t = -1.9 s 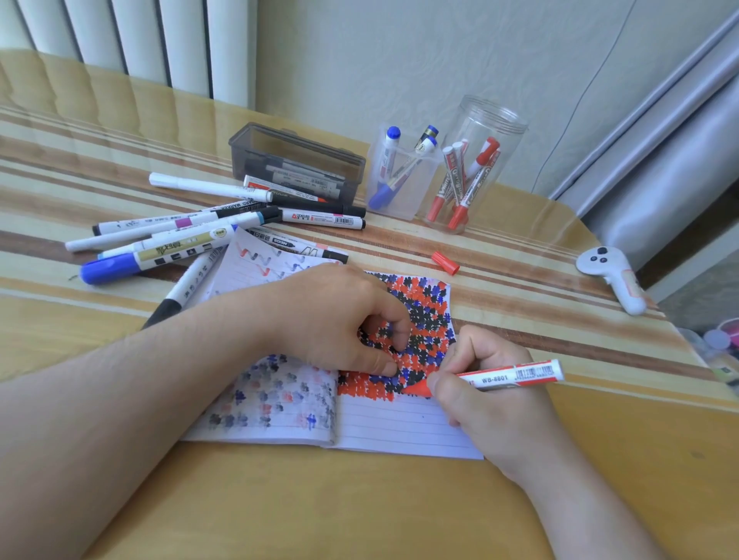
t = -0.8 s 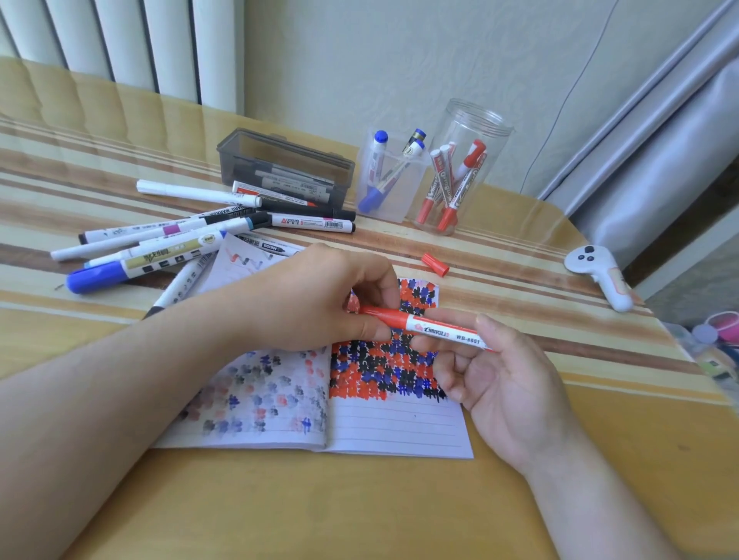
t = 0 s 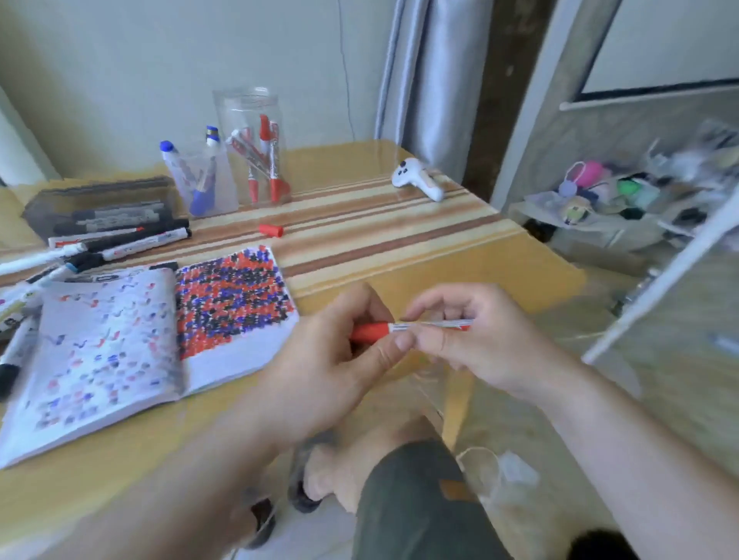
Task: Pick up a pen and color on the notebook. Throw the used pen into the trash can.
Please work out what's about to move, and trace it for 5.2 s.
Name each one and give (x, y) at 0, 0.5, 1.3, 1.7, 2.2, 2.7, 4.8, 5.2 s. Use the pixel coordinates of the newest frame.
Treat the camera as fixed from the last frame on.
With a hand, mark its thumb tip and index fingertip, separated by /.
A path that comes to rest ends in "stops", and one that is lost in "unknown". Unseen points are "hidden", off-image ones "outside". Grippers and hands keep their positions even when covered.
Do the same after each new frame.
red and white marker with barcode: (416, 328) outside hidden hidden hidden hidden hidden hidden
red marker cap: (365, 334) outside hidden hidden hidden hidden hidden hidden
white whiteboard marker with black ends: (139, 245) (139, 245) (139, 245) (139, 245) (167, 237) (220, 224) hidden hidden
black whiteboard marker cap: (88, 261) (88, 261) (88, 261) (88, 261) (124, 242) hidden hidden hidden
left hand: (411, 335)/(383, 338) outside (298, 266)/(306, 264) (220, 283)/(223, 280) (197, 264)/(207, 265) (189, 251)/(192, 251) unknown
right hand: (406, 331)/(404, 320) outside (386, 288)/(374, 254) (172, 226)/(159, 228) (183, 235)/(200, 230) (165, 223)/(205, 232) unknown

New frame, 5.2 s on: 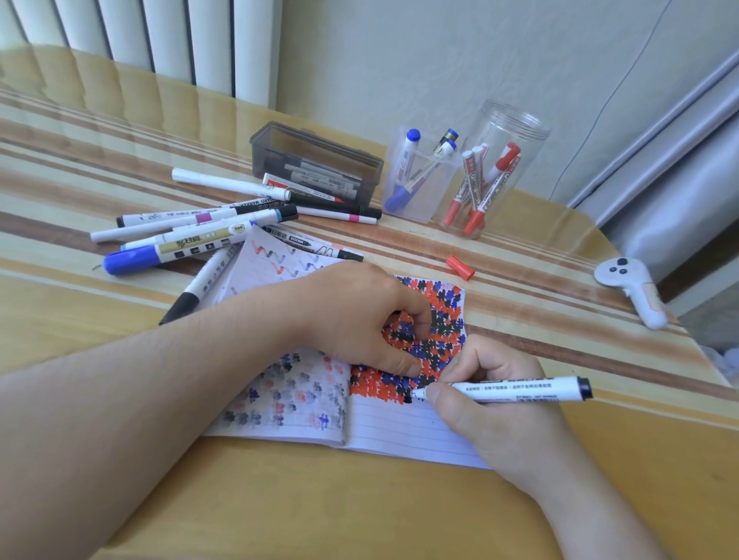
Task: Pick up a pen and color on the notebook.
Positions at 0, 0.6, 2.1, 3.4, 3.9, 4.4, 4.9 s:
white whiteboard marker with black ends: hidden hidden (450, 347) (326, 168) stops
black whiteboard marker cap: hidden hidden (405, 318) (286, 152) (286, 152) (286, 152) hidden
all-black pen: (335, 206) (335, 206) (335, 206) (335, 206) (335, 206) (333, 206) (457, 216)
black pen cap: (304, 199) (304, 199) (304, 199) (304, 199) (304, 199) (304, 199) (462, 167)

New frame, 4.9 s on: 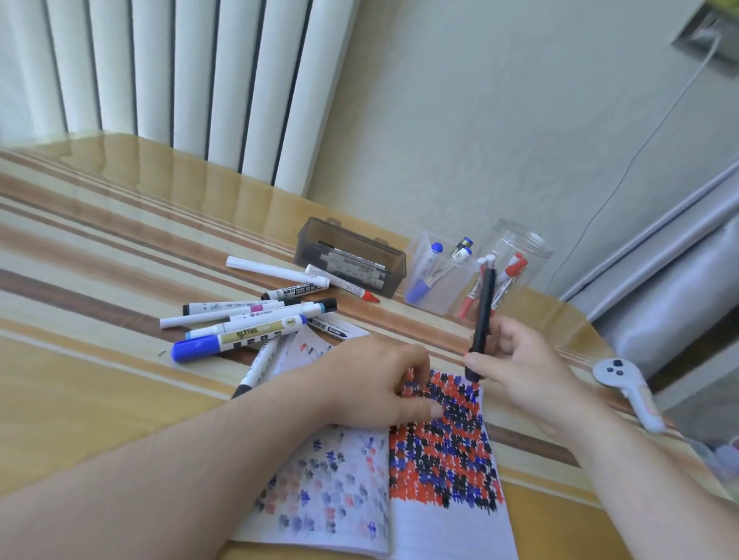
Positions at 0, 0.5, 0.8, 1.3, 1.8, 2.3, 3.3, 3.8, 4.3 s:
all-black pen: (480, 323) (490, 397) (507, 405) (570, 473) (540, 516) (536, 516) (538, 514) (560, 497) (526, 464)
black pen cap: (487, 285) hidden hidden hidden hidden hidden hidden (434, 391) (451, 432)
left hand: (442, 407)/(420, 382) (468, 418)/(434, 382) (481, 423)/(446, 390) (433, 443)/(453, 435) (444, 459)/(452, 453) (443, 457)/(450, 450) (446, 458)/(452, 452) (432, 402)/(445, 387) (455, 444)/(480, 444)
right hand: (464, 354)/(464, 338) (447, 384)/(467, 392) (464, 403)/(477, 406) (509, 490)/(511, 476) (470, 505)/(491, 515) (463, 501)/(495, 522) (472, 504)/(495, 517) (499, 488)/(511, 480) (560, 480)/(516, 451)

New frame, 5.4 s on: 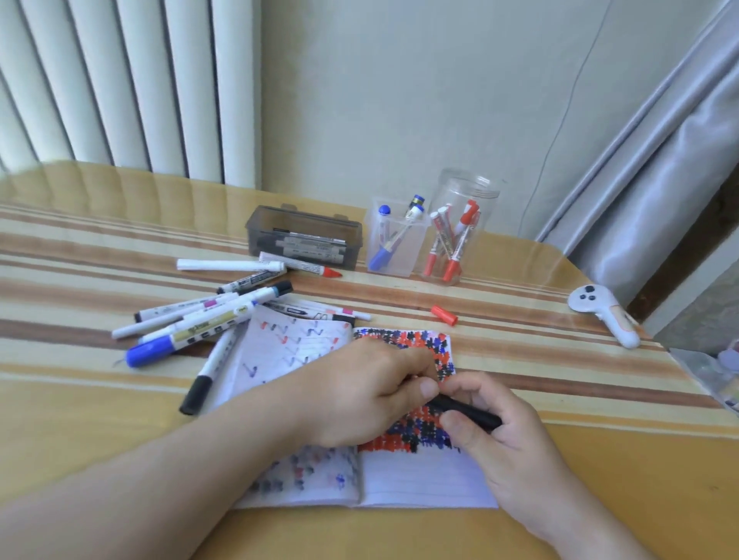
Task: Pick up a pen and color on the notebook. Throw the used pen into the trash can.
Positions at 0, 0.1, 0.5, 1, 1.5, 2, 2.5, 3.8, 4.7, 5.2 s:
all-black pen: (462, 410) (459, 410) (466, 406) outside hidden hidden hidden hidden hidden hidden
black pen cap: (434, 400) (432, 401) (439, 399) outside hidden hidden hidden hidden hidden hidden
red and white whiteboard marker: (300, 266) (300, 266) (300, 266) (300, 266) (300, 266) (300, 266) (300, 266) (319, 265) (504, 442) (503, 442)
left hand: (431, 382)/(421, 395) (428, 385)/(417, 388) (432, 379)/(409, 394) outside outside outside (399, 359)/(409, 357) (393, 362)/(402, 363) (418, 437)/(423, 413) (416, 437)/(422, 415)
right hand: (439, 412)/(436, 393) (438, 414)/(432, 393) (458, 403)/(456, 404) outside outside outside (489, 355)/(481, 338) (320, 260)/(332, 264) (454, 439)/(467, 449) unknown

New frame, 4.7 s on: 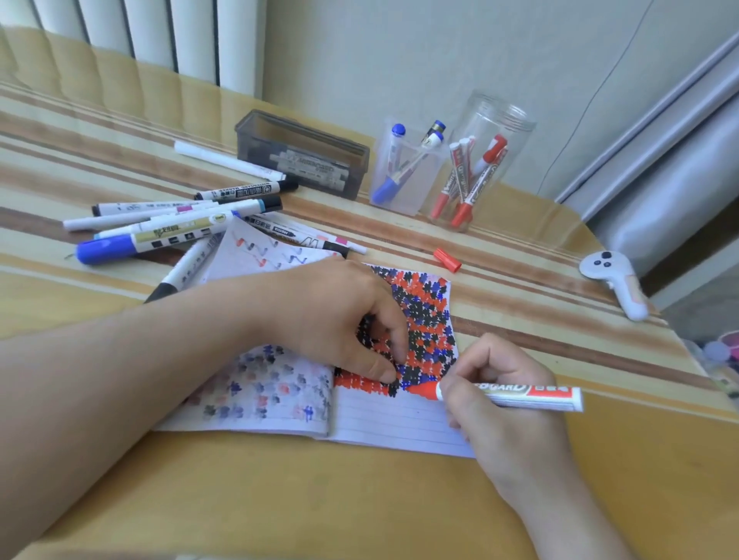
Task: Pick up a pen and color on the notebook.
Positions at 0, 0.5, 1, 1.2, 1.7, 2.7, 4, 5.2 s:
red and white whiteboard marker: (497, 395) (495, 394) (493, 394) (491, 390) (493, 389) (370, 215) (377, 213) (418, 232)
red marker cap: (447, 260) (447, 260) (447, 260) (447, 260) (447, 260) (447, 260) (463, 233) (327, 185)
left hand: (403, 378)/(412, 355) (401, 378)/(410, 357) (402, 379)/(411, 354) (403, 379)/(413, 351) (401, 377)/(412, 349) (375, 228)/(370, 226) (376, 222)/(379, 235) (327, 179)/(329, 159)

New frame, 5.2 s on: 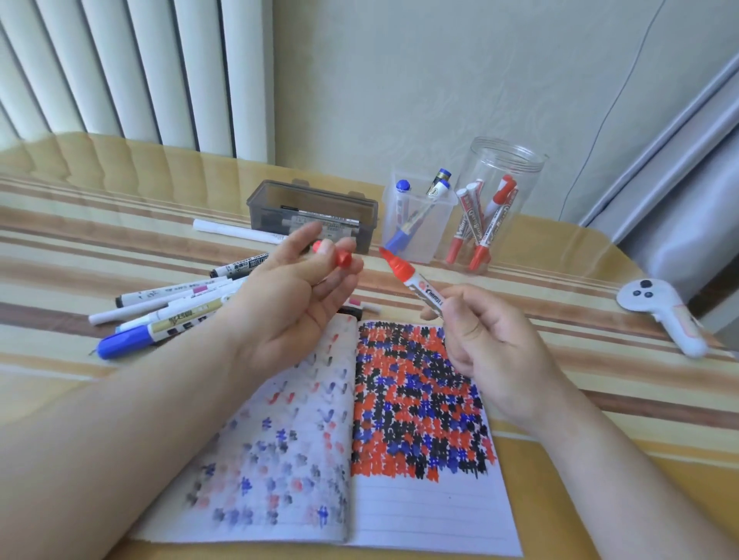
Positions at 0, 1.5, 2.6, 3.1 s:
red and white whiteboard marker: (430, 293) (427, 324) (507, 162) (513, 160)
red marker cap: (334, 254) (382, 296) (474, 182) (481, 178)
left hand: (333, 249)/(334, 228) (398, 313)/(398, 300) (399, 357)/(412, 347) (409, 367)/(415, 353)
right hand: (451, 293)/(424, 311) (411, 330)/(416, 324) (544, 149)/(590, 105) (524, 137)/(573, 89)

